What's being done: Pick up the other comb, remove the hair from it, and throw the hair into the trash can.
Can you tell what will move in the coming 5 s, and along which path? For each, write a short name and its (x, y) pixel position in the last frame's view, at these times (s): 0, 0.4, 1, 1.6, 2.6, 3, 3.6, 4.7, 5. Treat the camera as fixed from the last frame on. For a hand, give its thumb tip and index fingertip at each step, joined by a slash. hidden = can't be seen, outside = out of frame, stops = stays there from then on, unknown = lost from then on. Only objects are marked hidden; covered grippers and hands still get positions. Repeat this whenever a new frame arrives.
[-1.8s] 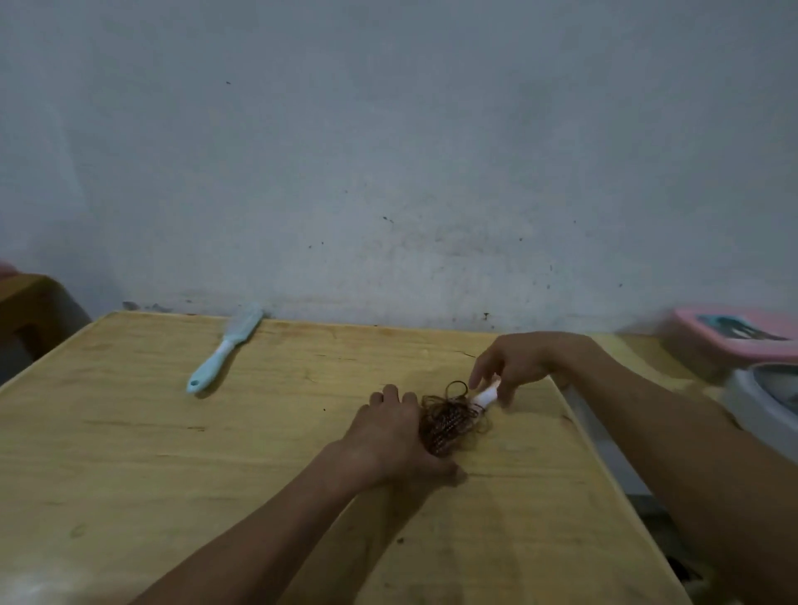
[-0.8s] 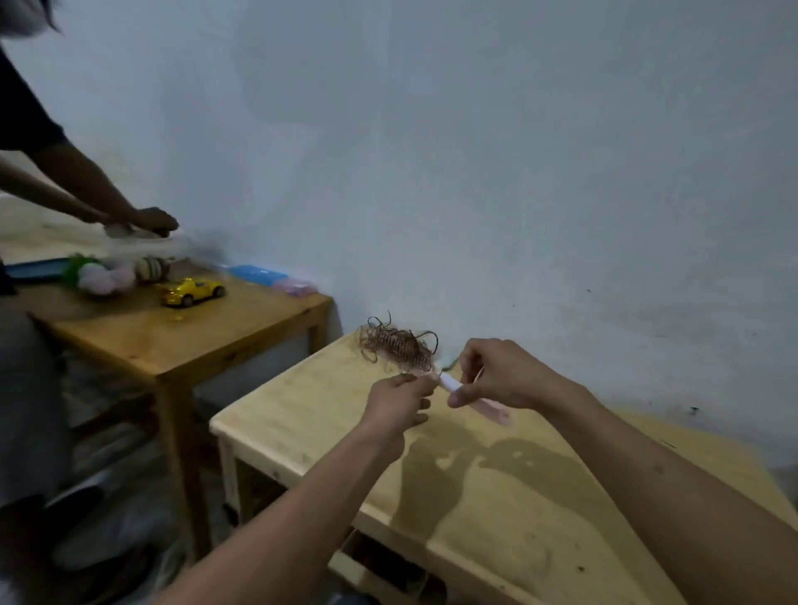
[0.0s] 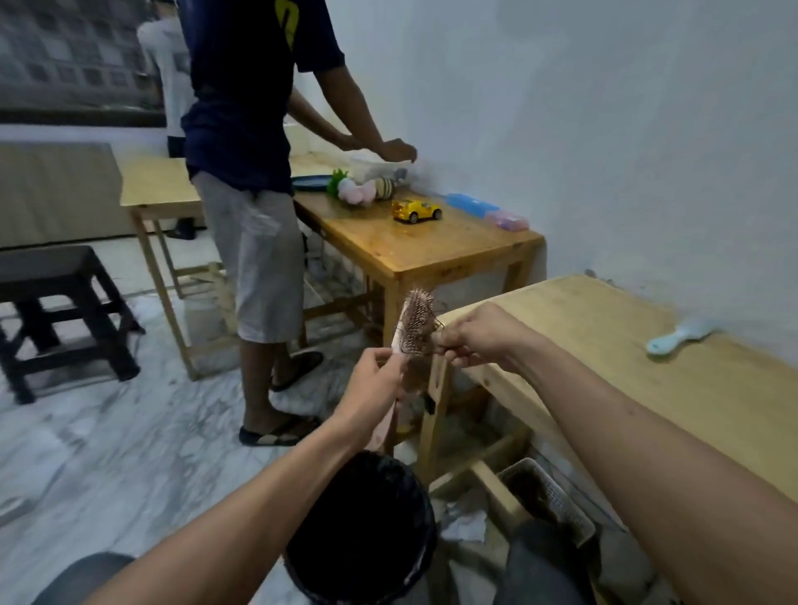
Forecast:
pink hairbrush comb: (404, 347) (304, 417) (315, 420) (308, 427) (314, 432) (288, 418) (314, 434) (296, 441) (318, 448)
tangle of brown hair: (423, 324) (316, 390) (328, 393) (316, 401) (329, 404) (295, 389) (329, 403) (312, 410) (338, 419)
left hand: (406, 355)/(404, 358) (307, 444)/(313, 439) (314, 450)/(317, 449) (314, 458)/(315, 455) (313, 462)/(315, 461) (295, 442)/(295, 444) (316, 461)/(314, 464) (298, 469)/(297, 469) (316, 480)/(314, 481)
right hand: (436, 340)/(437, 349) (378, 421)/(382, 425) (383, 440)/(386, 430) (383, 447)/(383, 453) (359, 444)/(356, 448) (398, 475)/(391, 484) (377, 456)/(374, 461) (369, 438)/(388, 471) (350, 407)/(350, 416)

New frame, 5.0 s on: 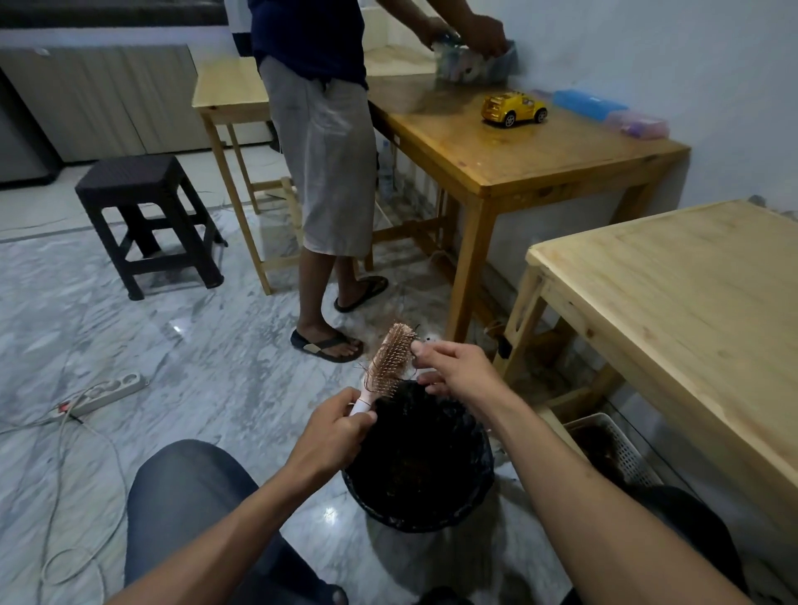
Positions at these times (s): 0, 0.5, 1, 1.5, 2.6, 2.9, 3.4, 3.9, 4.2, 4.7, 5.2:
pink hairbrush comb: (377, 383) (340, 372) (365, 381) (347, 368) (361, 372) (381, 377) (334, 368) (367, 368) (345, 359) (370, 368) (337, 365)
tangle of brown hair: (399, 355) (354, 345) (384, 357) (361, 344) (381, 343) (404, 355) (347, 342) (392, 334) (363, 327) (395, 331) hidden
left hand: (372, 416)/(370, 415) (341, 401)/(339, 404) (364, 406)/(364, 406) (348, 397)/(346, 400) (363, 396)/(360, 400) (375, 405)/(372, 403) (332, 395)/(332, 396) (361, 392)/(358, 390) (344, 383)/(342, 383) (365, 393)/(363, 392) (339, 386)/(337, 394)
right hand: (413, 344)/(412, 353) (465, 405)/(456, 408) (418, 362)/(415, 370) (457, 415)/(445, 403) (433, 395)/(439, 366) (404, 377)/(402, 375) (443, 388)/(437, 396) (415, 385)/(415, 396) (442, 415)/(437, 414) (416, 352)/(422, 333) (455, 388)/(451, 394)

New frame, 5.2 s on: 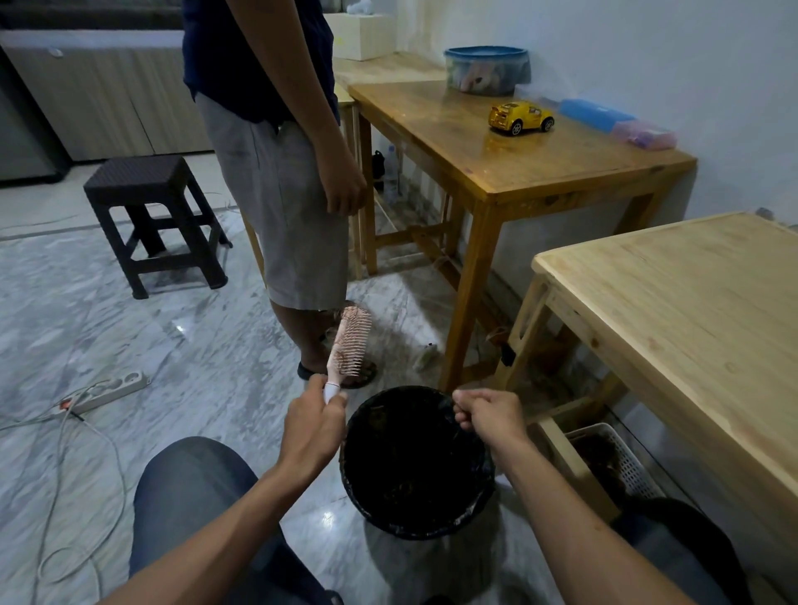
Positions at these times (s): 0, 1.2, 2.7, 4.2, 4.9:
pink hairbrush comb: (340, 369) (348, 371) (369, 387) (372, 396) (377, 390)
left hand: (342, 391)/(339, 399) (345, 396)/(343, 398) (357, 408)/(357, 404) (358, 421)/(355, 419) (365, 417)/(364, 412)
right hand: (458, 395)/(453, 400) (438, 411)/(436, 384) (414, 357)/(423, 347) (446, 342)/(443, 349) (401, 406)/(427, 336)

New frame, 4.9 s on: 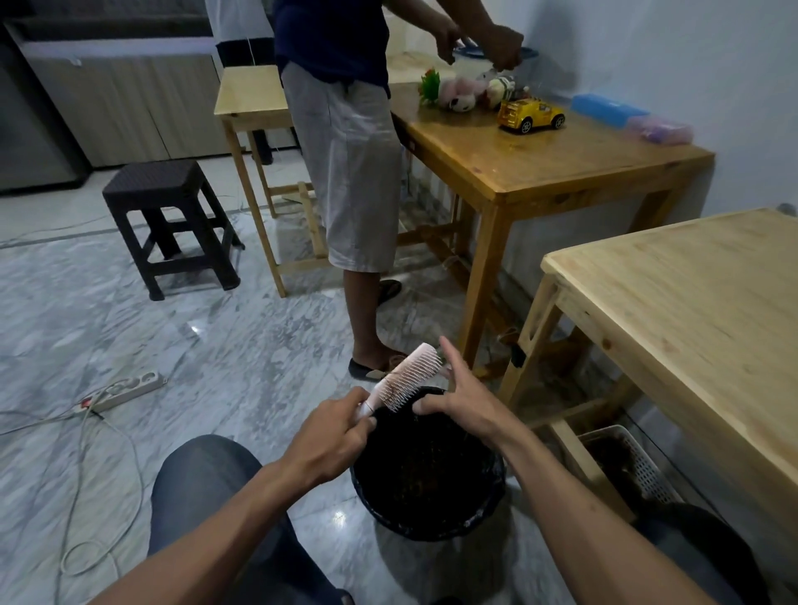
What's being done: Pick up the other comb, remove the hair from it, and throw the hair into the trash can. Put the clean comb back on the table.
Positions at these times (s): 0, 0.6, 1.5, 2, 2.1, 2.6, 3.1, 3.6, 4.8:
pink hairbrush comb: (385, 392) (355, 385) (385, 394) (361, 387) (365, 387) (390, 375) (363, 370) (368, 372) (783, 265)
left hand: (373, 419)/(372, 413) (341, 406)/(341, 407) (367, 414)/(362, 412) (344, 411)/(345, 408) (349, 409)/(350, 406) (377, 397)/(379, 379) (356, 390)/(350, 384) (365, 387)/(360, 393) (752, 320)/(738, 282)
right hand: (409, 407)/(436, 337) (477, 343)/(473, 371) (414, 368)/(423, 395) (474, 375)/(467, 384) (461, 402)/(461, 379) (403, 385)/(397, 373) (445, 384)/(436, 378) (420, 367)/(425, 359) outside

